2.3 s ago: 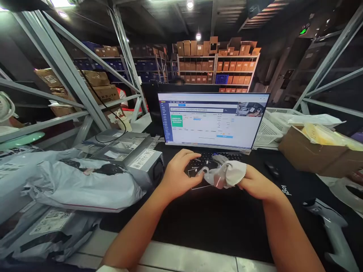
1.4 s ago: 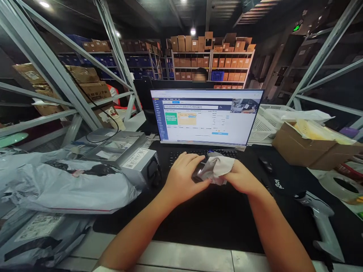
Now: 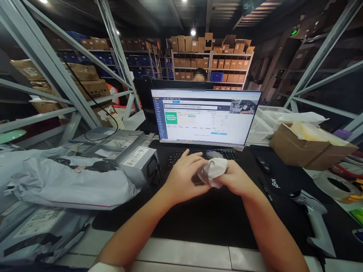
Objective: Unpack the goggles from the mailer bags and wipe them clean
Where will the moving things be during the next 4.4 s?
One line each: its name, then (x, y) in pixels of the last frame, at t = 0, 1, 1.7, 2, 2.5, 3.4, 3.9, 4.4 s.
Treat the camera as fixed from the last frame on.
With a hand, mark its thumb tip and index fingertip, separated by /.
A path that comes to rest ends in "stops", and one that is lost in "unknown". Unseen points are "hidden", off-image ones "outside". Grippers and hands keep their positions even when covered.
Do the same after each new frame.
clear-framed glasses: (204, 172) (210, 174) (209, 171) (197, 155) (209, 182) (172, 140) (173, 145) (182, 142)
white cleaning wipe: (216, 170) (225, 171) (228, 167) (250, 157) (216, 172) (277, 162) stops
left hand: (208, 181)/(207, 163) (200, 173)/(194, 153) (199, 169)/(197, 152) (188, 156)/(186, 150) (198, 175)/(203, 165) (178, 145)/(177, 139) (179, 146)/(176, 139) (180, 147)/(182, 143)
right hand: (214, 178)/(209, 175) (224, 178)/(220, 187) (230, 174)/(229, 183) (247, 157)/(245, 158) (213, 181)/(210, 189) (306, 152)/(291, 152) unknown

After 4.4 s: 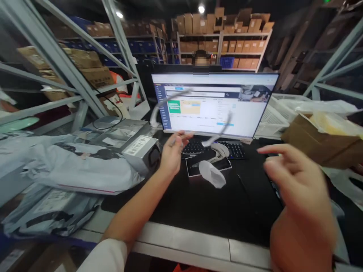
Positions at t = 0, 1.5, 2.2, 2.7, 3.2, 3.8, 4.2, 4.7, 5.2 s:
clear-framed glasses: (184, 132) (187, 134) (185, 132) (175, 125) (171, 127) (195, 156) (204, 156) (207, 167) (209, 185)
white protective sleeve: (212, 175) (205, 176) (222, 169) (251, 172) (287, 176) (205, 180) (214, 173) (205, 151) (218, 187)
left hand: (181, 136)/(185, 133) (188, 138)/(185, 133) (183, 139)/(184, 132) (175, 132)/(175, 128) (178, 133)/(179, 131) (191, 156)/(188, 152) (202, 160)/(200, 153) (203, 163)/(194, 161) (211, 178)/(213, 167)
right hand: (251, 166)/(247, 150) (211, 180)/(216, 180) (238, 169)/(240, 162) unknown

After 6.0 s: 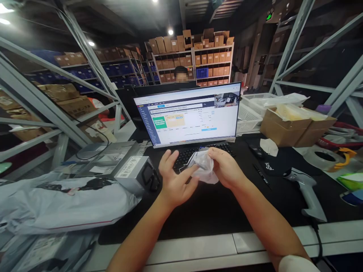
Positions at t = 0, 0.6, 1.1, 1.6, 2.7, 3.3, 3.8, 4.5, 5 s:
white protective sleeve: (204, 167) (189, 177) (191, 186) (218, 166) (233, 175) (218, 184) (219, 185) (245, 155) (213, 161)
grey drawstring pouch: (208, 152) (208, 152) (208, 152) (196, 148) (195, 164) (201, 187) (190, 193) (198, 174) (201, 181)
left hand: (195, 174)/(197, 169) (183, 170)/(181, 172) (191, 171)/(190, 172) (201, 146)/(199, 146) (192, 155)/(193, 155) (191, 177)/(192, 171) (190, 173)/(192, 174) (196, 174)/(203, 165) (203, 177)/(203, 162)
right hand: (207, 150)/(211, 160) (200, 154)/(206, 163) (185, 189)/(179, 171) (215, 146)/(211, 144) (217, 161)/(210, 157) (202, 174)/(209, 183) (203, 175)/(204, 182) (270, 137)/(247, 134) (232, 159)/(218, 153)

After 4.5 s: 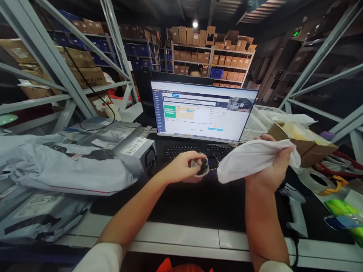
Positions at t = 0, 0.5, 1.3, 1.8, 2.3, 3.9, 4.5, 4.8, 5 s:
white protective sleeve: (252, 159) (224, 157) (209, 154) (202, 155) (202, 161) (208, 164) (202, 169) (193, 164) (192, 164)
grey drawstring pouch: (198, 168) (201, 175) (187, 173) (184, 177) (188, 164) (194, 163) (169, 166) (193, 167) (194, 172)
left hand: (199, 167)/(207, 160) (206, 171)/(208, 158) (195, 163)/(195, 146) (181, 143)/(187, 139) (185, 147)/(183, 155) (202, 163)/(196, 158) (198, 165)/(205, 157) (204, 168)/(200, 157) (202, 165)/(197, 168)
right hand: (282, 147)/(260, 139) (244, 158)/(229, 150) (224, 151)/(204, 149) (213, 153)/(199, 151) (203, 164)/(195, 166) (193, 167)/(195, 165) (190, 169)/(187, 175) (190, 170)/(191, 170) (190, 167)/(195, 168)

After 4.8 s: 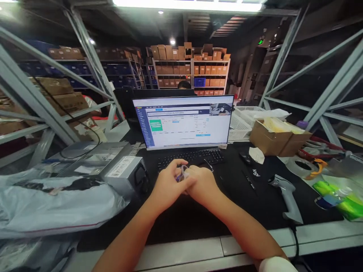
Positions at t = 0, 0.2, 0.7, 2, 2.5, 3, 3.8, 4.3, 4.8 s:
grey drawstring pouch: (183, 177) (184, 182) (181, 176) (184, 181) (183, 203) (177, 168) (179, 204) (241, 144) (245, 140)
shallow white box: hidden hidden hidden hidden hidden (197, 173) (197, 173) (197, 173) (203, 179)
left hand: (193, 176)/(188, 165) (191, 173)/(187, 177) (177, 164)/(175, 163) (173, 168)/(171, 177) (179, 177)/(187, 175) (137, 155)/(133, 150) (149, 153)/(160, 153) (197, 176)/(191, 176) (185, 182)/(182, 186)
right hand: (181, 180)/(183, 180) (181, 177)/(186, 177) (192, 174)/(183, 158) (203, 161)/(207, 173) (192, 170)/(195, 182) (219, 148)/(219, 157) (176, 189)/(180, 184) (258, 132)/(258, 135) (265, 130)/(262, 133)

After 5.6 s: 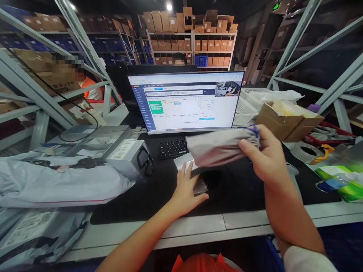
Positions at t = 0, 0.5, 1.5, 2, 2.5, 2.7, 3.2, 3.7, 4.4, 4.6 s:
grey drawstring pouch: (220, 147) (211, 183) (206, 184) (205, 181) (206, 182) (209, 179) (209, 182) (210, 186) (206, 185) (204, 187)
black glasses case: (209, 184) (212, 189) (206, 177) (212, 186) (205, 177) (201, 181) (208, 191) (208, 196) (209, 186) (206, 189)
left hand: (207, 196)/(202, 174) (209, 207)/(202, 177) (195, 190)/(207, 186) (194, 186)/(191, 187) (197, 187)/(192, 187) (195, 187)/(194, 181) (201, 193)/(205, 190) (205, 196)/(208, 184) (207, 211)/(204, 188) (204, 205)/(201, 199)
right hand: (243, 142)/(245, 138) (223, 179)/(221, 177) (222, 185)/(215, 184) (234, 184)/(226, 179) (219, 168)/(214, 168) (203, 186)/(193, 186) (216, 209)/(200, 195) (222, 197)/(211, 193) (221, 180)/(218, 177) (217, 198)/(209, 173)

